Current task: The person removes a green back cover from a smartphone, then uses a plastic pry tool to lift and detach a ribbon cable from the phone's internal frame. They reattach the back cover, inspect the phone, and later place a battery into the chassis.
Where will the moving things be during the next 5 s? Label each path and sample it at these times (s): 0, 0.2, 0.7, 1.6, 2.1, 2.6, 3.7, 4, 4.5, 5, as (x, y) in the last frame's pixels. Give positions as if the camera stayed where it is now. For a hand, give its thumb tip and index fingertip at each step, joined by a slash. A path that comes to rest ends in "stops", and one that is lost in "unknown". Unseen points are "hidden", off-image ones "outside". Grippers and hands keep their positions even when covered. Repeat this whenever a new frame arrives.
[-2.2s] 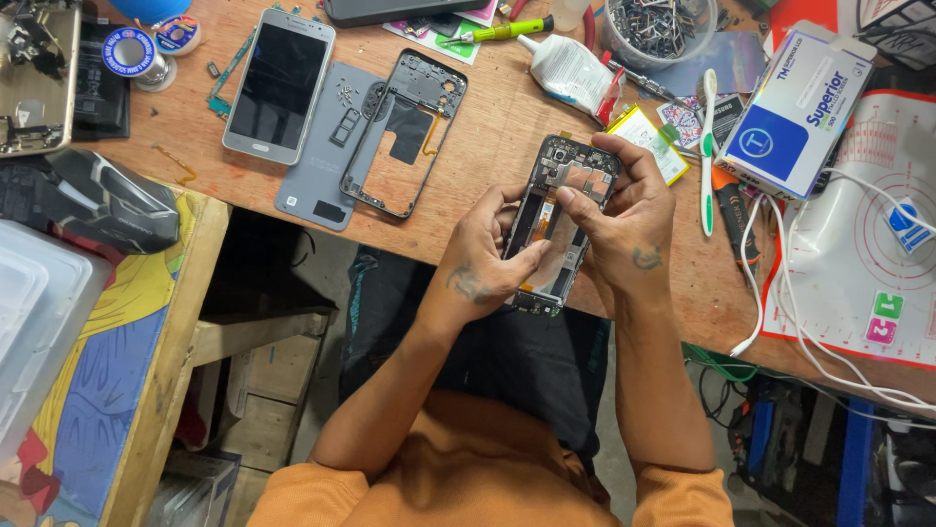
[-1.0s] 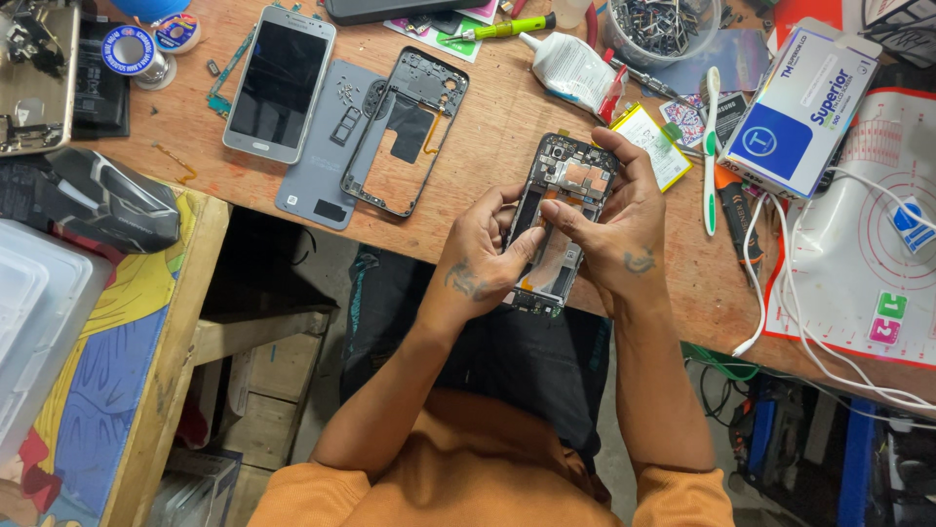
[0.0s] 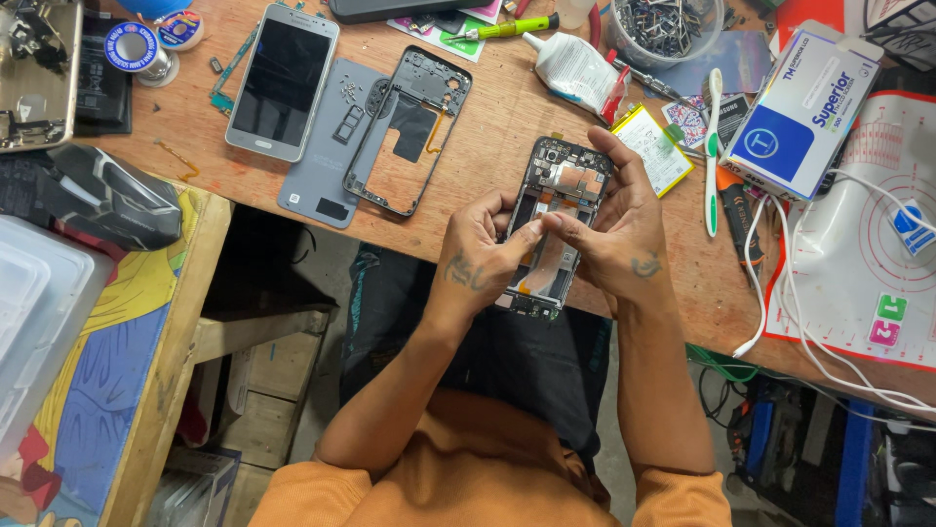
opened black smartphone chassis: (551, 227) (552, 226) (557, 226) (561, 229) (561, 232) (561, 228) (558, 228) (528, 209) (515, 203) (510, 197)
left hand: (542, 222)/(543, 210) (540, 222)/(544, 210) (544, 242)/(547, 203) (547, 226)/(549, 215) (546, 223)/(548, 223) (549, 220)/(547, 223) (544, 221)/(542, 223) (514, 203)/(512, 197) (501, 196)/(501, 197) (497, 191)/(497, 193)
right hand: (544, 218)/(590, 132) (542, 217)/(591, 132) (548, 214)/(592, 136) (546, 212)/(592, 138) (546, 213)/(579, 143) (547, 207)/(570, 163) (548, 199)/(561, 170) (652, 151)/(687, 120) (611, 174)/(672, 110) (613, 165)/(646, 132)

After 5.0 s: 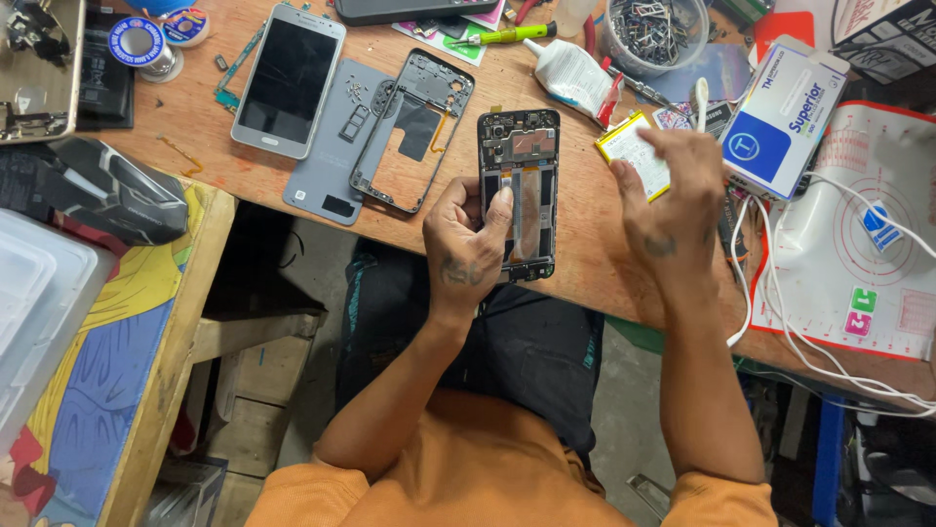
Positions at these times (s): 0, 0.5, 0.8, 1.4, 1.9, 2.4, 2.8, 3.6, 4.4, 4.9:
right hand: (614, 167)/(644, 137) (537, 207)/(542, 168) (537, 207)/(544, 170) (539, 198)/(552, 181) (541, 198)/(545, 189) (539, 194)/(543, 179) (540, 192)/(538, 177) (525, 235)/(538, 186) (540, 219)/(583, 178) (518, 217)/(530, 189)

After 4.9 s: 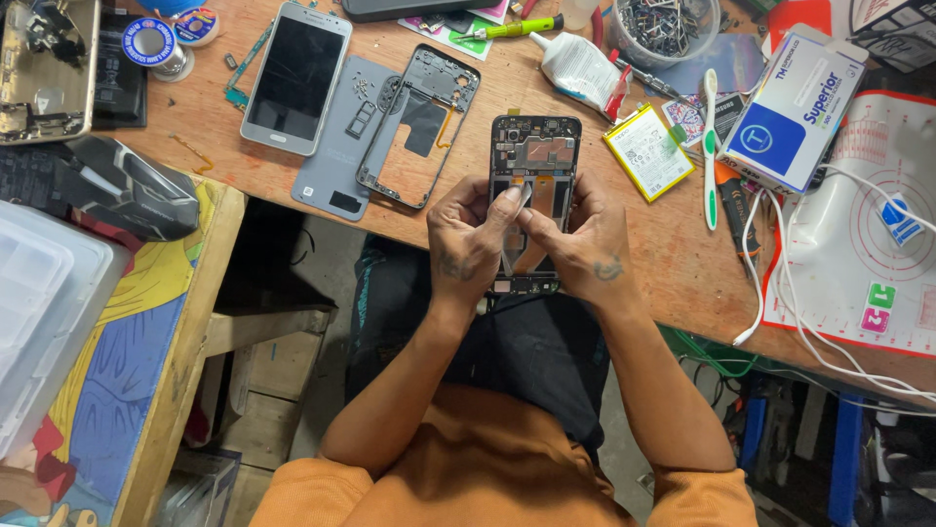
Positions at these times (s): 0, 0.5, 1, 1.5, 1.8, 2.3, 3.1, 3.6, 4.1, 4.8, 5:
opened black smartphone chassis: (531, 205) (537, 207) (565, 198) (582, 194) (581, 194) (586, 196) (579, 199) (583, 202) (581, 205) (568, 223) (565, 228)
left hand: (514, 190)/(517, 191) (524, 217)/(525, 189) (531, 254)/(509, 180) (520, 220)/(508, 220) (515, 211)/(502, 216) (536, 219)/(523, 208) (515, 210)/(518, 186) (519, 222)/(534, 219) (520, 233)/(516, 194) (540, 211)/(550, 178) (534, 222)/(547, 186)
right hand: (521, 212)/(533, 183) (530, 209)/(537, 181) (554, 196)/(575, 156) (562, 190)/(589, 159) (562, 189)/(590, 156) (567, 190)/(597, 159) (562, 195)/(587, 163) (566, 197)/(587, 164) (565, 203)/(588, 172) (552, 217)/(573, 178) (550, 221)/(570, 176)

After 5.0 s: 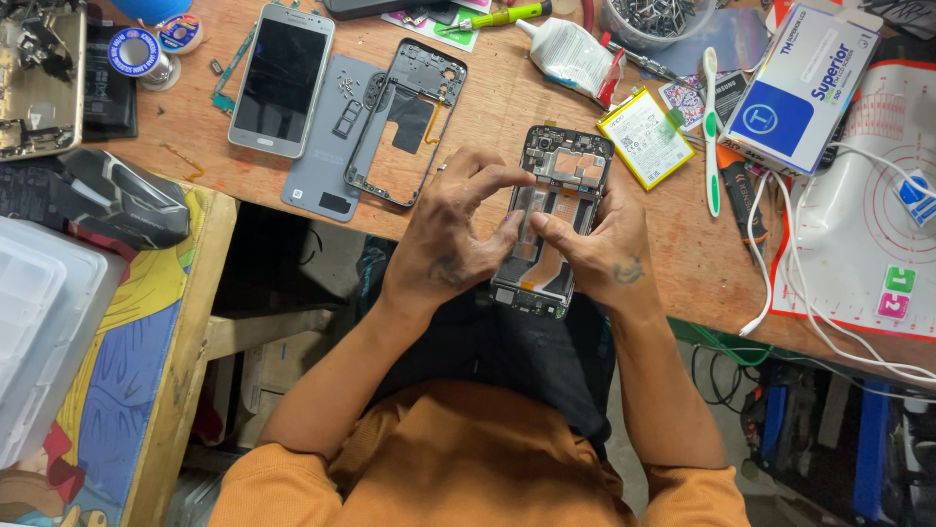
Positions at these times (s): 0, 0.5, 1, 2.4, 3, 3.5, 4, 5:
left hand: (516, 216)/(527, 178) (517, 224)/(513, 210) (521, 225)/(515, 219) (524, 233)/(515, 213) (519, 225)/(518, 211) (518, 226)/(515, 212) (532, 229)/(519, 202) (527, 224)/(518, 205)

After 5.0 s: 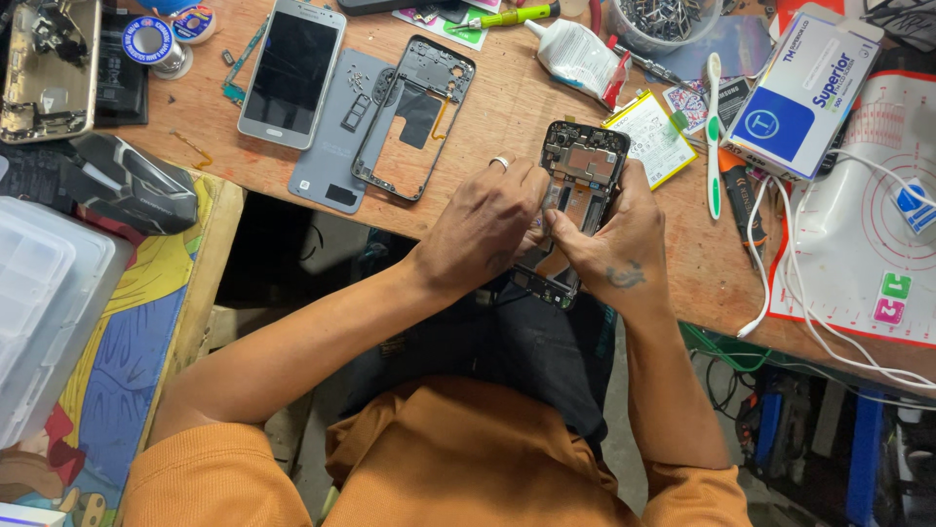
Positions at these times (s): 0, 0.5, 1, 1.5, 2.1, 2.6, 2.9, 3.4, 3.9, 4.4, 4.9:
opened black smartphone chassis: (569, 214) (578, 209) (577, 208) (574, 209) (575, 208) (595, 201) (591, 203) (588, 203) (589, 200) (599, 196) (582, 197)
left hand: (540, 221)/(532, 202) (536, 217)/(539, 202) (541, 221)/(544, 205) (552, 224)/(540, 198) (555, 214)/(534, 194) (532, 192)/(529, 180) (553, 215)/(556, 191) (560, 208)/(543, 184) (551, 201)/(528, 183) (566, 196)/(545, 166) (538, 164)/(540, 160)
right hand: (550, 212)/(582, 168) (562, 211)/(594, 169) (560, 207)/(597, 171) (558, 210)/(598, 174) (555, 207)/(596, 169) (573, 201)/(618, 156) (569, 205)/(614, 166) (566, 201)/(609, 165) (564, 200)/(611, 165) (575, 192)/(625, 160) (561, 203)/(610, 171)

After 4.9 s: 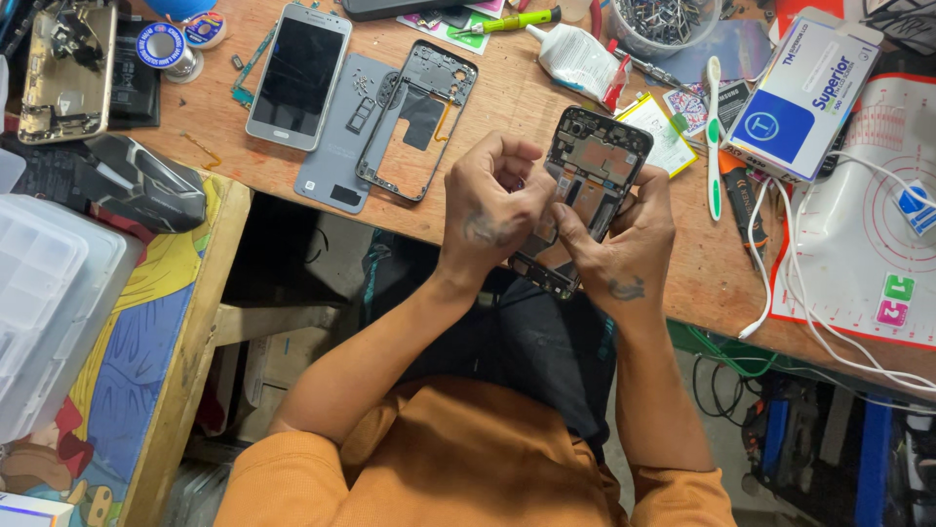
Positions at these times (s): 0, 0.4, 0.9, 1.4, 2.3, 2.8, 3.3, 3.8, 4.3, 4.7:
opened black smartphone chassis: (579, 201) (583, 200) (543, 188) (527, 184) stops
yellow-edged phone battery: (652, 141) (652, 141) (652, 141) (651, 142) (567, 209) (544, 207) (536, 208) (531, 210) (530, 214) (527, 206)
left hand: (536, 168)/(538, 164) (569, 223)/(568, 196) (519, 187)/(539, 180) (504, 182)/(525, 181) (496, 188)/(522, 178) stops
right hand: (558, 206)/(606, 175) (566, 202)/(604, 159) (556, 206)/(582, 141) (638, 158)/(693, 107) (574, 217)/(608, 171) (550, 214)/(582, 174) (544, 213)/(575, 176) (537, 218)/(566, 185) (555, 221)/(560, 211) (542, 213)/(566, 223)

